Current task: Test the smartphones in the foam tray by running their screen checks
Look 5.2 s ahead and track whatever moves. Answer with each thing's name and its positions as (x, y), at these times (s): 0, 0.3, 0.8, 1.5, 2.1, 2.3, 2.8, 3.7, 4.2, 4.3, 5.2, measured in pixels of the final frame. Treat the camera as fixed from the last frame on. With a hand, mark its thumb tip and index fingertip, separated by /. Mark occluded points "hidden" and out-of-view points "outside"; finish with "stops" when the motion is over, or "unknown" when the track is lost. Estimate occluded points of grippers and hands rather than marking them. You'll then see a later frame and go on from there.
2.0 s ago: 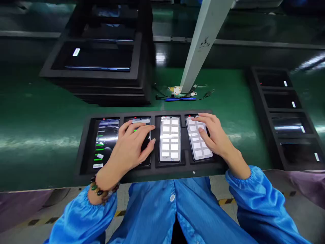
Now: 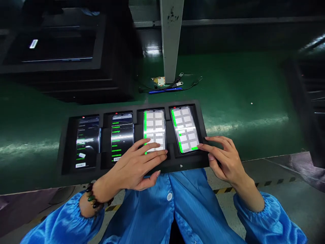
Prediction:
left hand: (158, 168)/(168, 158) (155, 157)/(167, 146) (156, 136)/(164, 122) (142, 130)/(148, 116) (150, 137)/(156, 124) (149, 146)/(157, 133) (147, 170)/(157, 161) (144, 158)/(153, 151) (139, 159)/(148, 151) (138, 157)/(148, 148) (142, 151)/(152, 141)
right hand: (211, 155)/(199, 146) (206, 145)/(195, 133) (199, 124)/(189, 112) (180, 121)/(169, 112) (191, 127)/(181, 118) (195, 135)/(184, 126) (204, 155)/(190, 150) (198, 149)/(184, 141) (186, 138)/(174, 130) (189, 143)/(176, 138) (201, 139)/(188, 132)

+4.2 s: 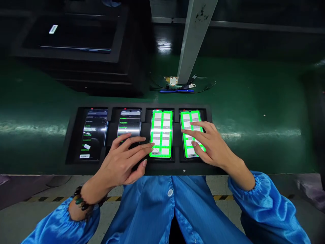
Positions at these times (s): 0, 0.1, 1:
left hand: (143, 158)/(154, 151) (142, 156)/(153, 148) (147, 151)/(158, 142)
right hand: (194, 143)/(183, 133) (196, 149)/(183, 141) (209, 146)/(197, 137)

